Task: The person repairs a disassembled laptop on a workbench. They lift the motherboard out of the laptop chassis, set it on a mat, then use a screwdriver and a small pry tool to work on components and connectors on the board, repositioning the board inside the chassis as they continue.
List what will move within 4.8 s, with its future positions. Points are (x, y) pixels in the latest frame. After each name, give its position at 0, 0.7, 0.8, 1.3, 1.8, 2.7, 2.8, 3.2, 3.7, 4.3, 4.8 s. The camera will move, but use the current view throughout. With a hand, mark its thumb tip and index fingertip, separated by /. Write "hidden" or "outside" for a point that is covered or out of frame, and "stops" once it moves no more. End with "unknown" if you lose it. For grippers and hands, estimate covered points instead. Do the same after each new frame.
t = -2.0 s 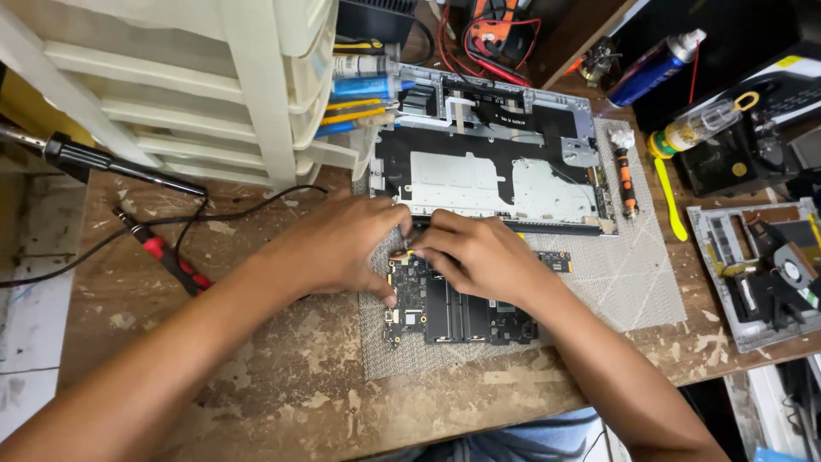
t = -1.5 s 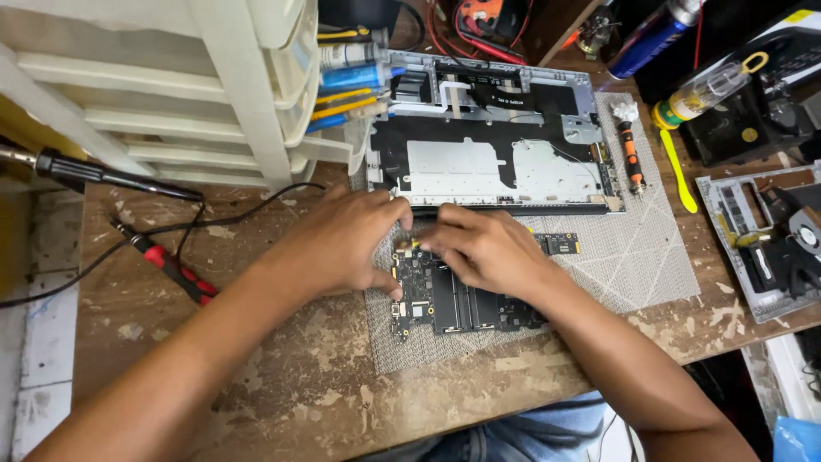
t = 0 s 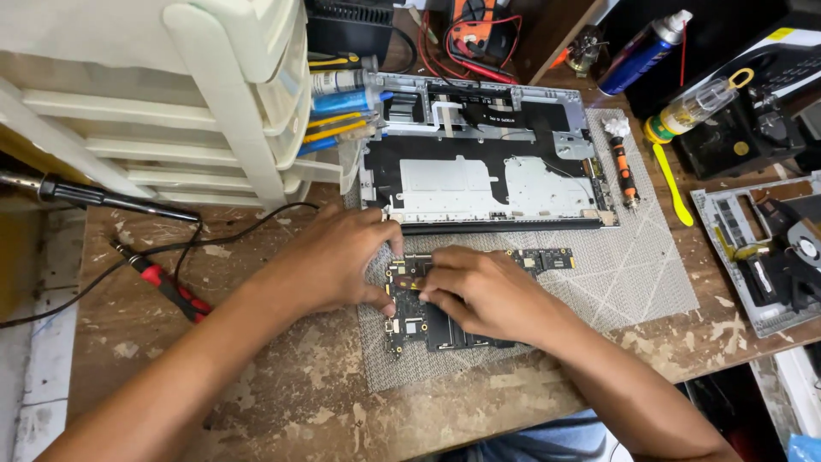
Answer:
small yellow-handled brush: (446, 280) (444, 277) (443, 280) (442, 284) (453, 279) (451, 281) (446, 286) (453, 280) (453, 276) (463, 288) (480, 280)
right hand: (437, 295)/(431, 302) (428, 293)/(427, 301) (424, 297)/(426, 305) (431, 299)/(426, 307) (439, 286)/(437, 294) (435, 294)/(429, 301) (435, 299)/(425, 306) (442, 289)/(436, 296) (440, 288)/(433, 296) (453, 302)/(444, 306) (466, 293)/(459, 295)

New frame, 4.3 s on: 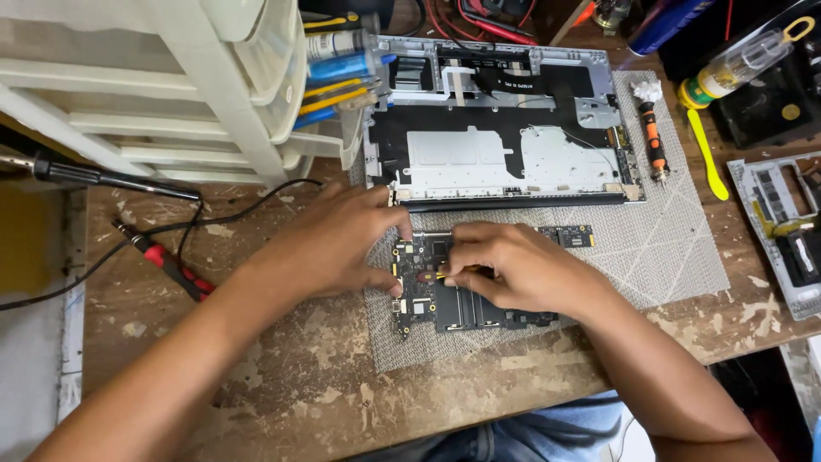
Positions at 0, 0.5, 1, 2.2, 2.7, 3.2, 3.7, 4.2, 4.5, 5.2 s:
small yellow-handled brush: (472, 267) (489, 259) (472, 280) (435, 286) (465, 275) (468, 279) (456, 290) (469, 301) (486, 295) (457, 301)
left hand: (396, 301)/(403, 247) (395, 297)/(400, 248) (396, 296)/(401, 248) (387, 274)/(398, 249) (391, 280)/(399, 250) (391, 286)/(399, 252) stops
right hand: (461, 282)/(452, 286) (474, 272)/(467, 275) (462, 293)/(453, 305) (418, 297)/(408, 304) (443, 292)/(440, 297) (447, 296)/(441, 305) (445, 304)/(441, 318) (463, 315)/(457, 326) (474, 309)/(471, 317) (446, 308)/(441, 321)

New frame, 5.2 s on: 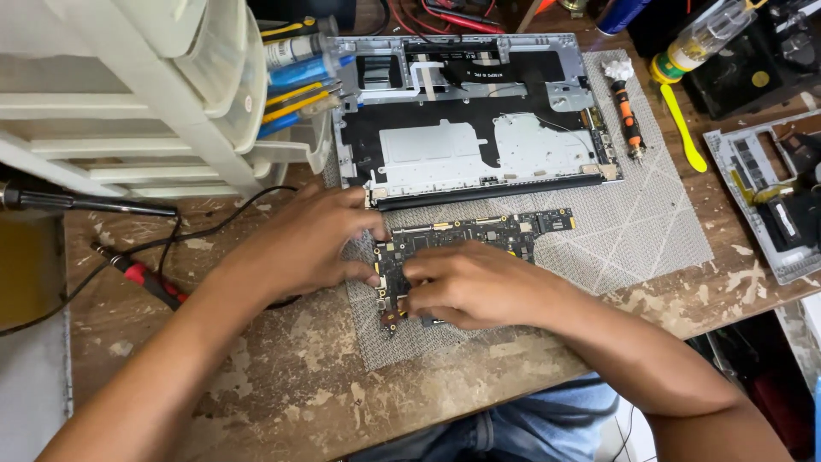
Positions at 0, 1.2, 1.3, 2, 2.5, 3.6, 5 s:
small yellow-handled brush: (439, 294) (460, 299) (464, 286) (522, 212) (563, 190) (552, 203) (524, 234)
left hand: (375, 287)/(378, 246) (375, 288)/(378, 247) (375, 286)/(379, 247) (444, 347)/(462, 248) (448, 338)/(464, 241) (432, 337)/(444, 256) (435, 337)/(454, 261)
right hand: (429, 302)/(424, 314) (448, 313)/(449, 322) (450, 306)/(450, 315) (494, 226)/(495, 221) (543, 197)/(533, 196) (534, 222)/(514, 217) (505, 249)/(496, 250)

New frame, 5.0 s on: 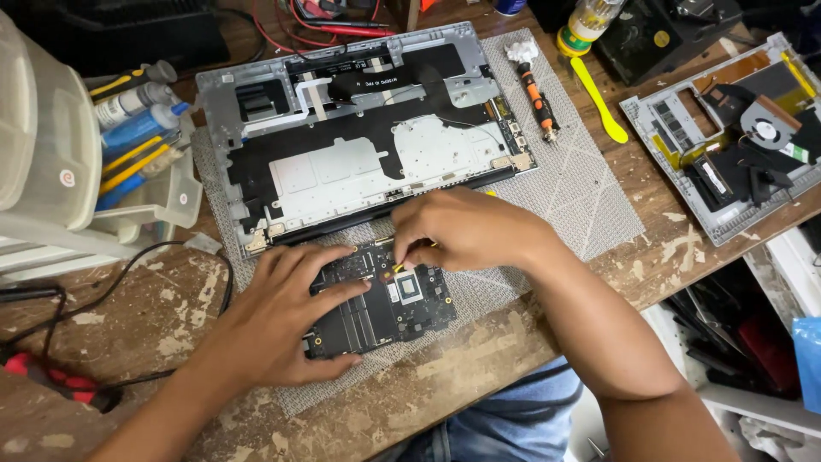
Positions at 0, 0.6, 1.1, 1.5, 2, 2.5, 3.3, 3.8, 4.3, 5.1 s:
small yellow-handled brush: (427, 248) (432, 222) (432, 227) (439, 232) (433, 231) (450, 256) (448, 271) (431, 272) (445, 268) (436, 270)
left hand: (356, 368)/(367, 284) (351, 365)/(359, 285) (382, 361)/(386, 286) (407, 352)/(398, 269) (404, 340)/(394, 272) (404, 337)/(384, 263) stops
right hand: (410, 267)/(401, 269) (423, 233)/(409, 235) (419, 238)/(407, 235) (422, 239)/(411, 242) (422, 233)/(412, 239) (439, 268)/(425, 275) (443, 280)/(443, 290) (427, 280)/(431, 287) (439, 278)/(437, 287) (428, 275)/(428, 285)

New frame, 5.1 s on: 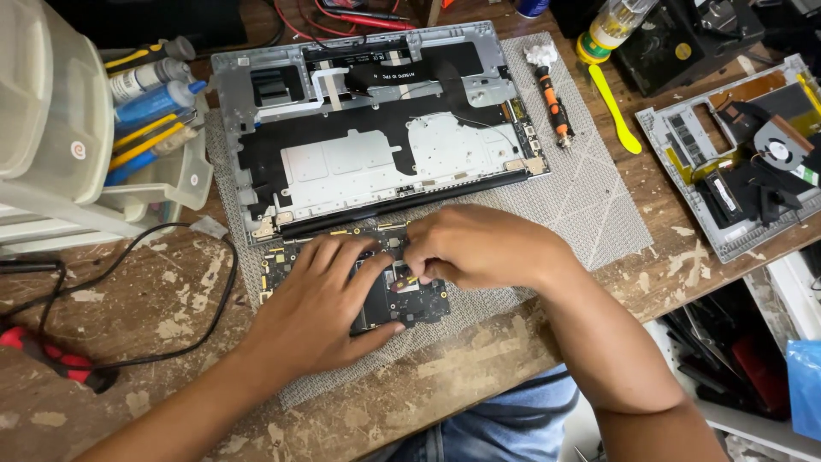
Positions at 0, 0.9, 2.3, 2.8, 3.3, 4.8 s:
small yellow-handled brush: (441, 268) (433, 261) (412, 307) (415, 257) (413, 257) (438, 291)
left hand: (406, 331)/(386, 257) (407, 330)/(387, 256) (402, 348)/(386, 243) (401, 335)/(383, 231) (398, 330)/(384, 230) (392, 342)/(396, 244)
right hand: (433, 273)/(433, 283) (424, 268)/(422, 274) (406, 319)/(419, 325) (431, 247)/(402, 271) (423, 248)/(395, 266) (437, 298)/(441, 307)

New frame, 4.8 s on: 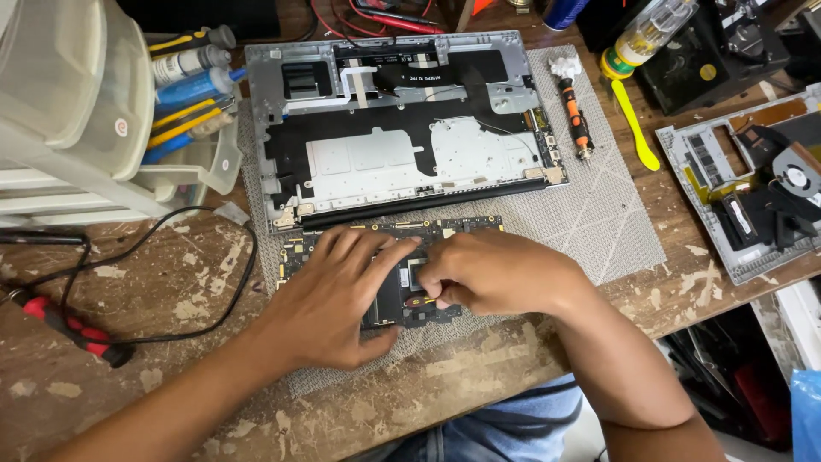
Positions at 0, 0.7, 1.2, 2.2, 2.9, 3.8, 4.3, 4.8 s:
black laptop motherboard: (377, 277) (379, 276) (376, 276) (377, 276) (384, 282) (392, 285) (403, 278) (442, 176)
small yellow-handled brush: (453, 291) (437, 296) (456, 294) (472, 300) (499, 299) (634, 191) (679, 213) (679, 213)
left hand: (404, 338)/(414, 242) (406, 334)/(409, 242) (408, 336)/(413, 242) (407, 334)/(413, 244) (401, 336)/(412, 271) (402, 344)/(409, 237) (414, 337)/(409, 200) (426, 298)/(436, 250)
right hand: (451, 298)/(455, 307) (423, 302)/(432, 310) (451, 303)/(454, 310) (474, 301)/(465, 318) (480, 310)/(476, 300) (611, 161)/(609, 149) (459, 374)/(414, 228) (505, 243)/(478, 120)

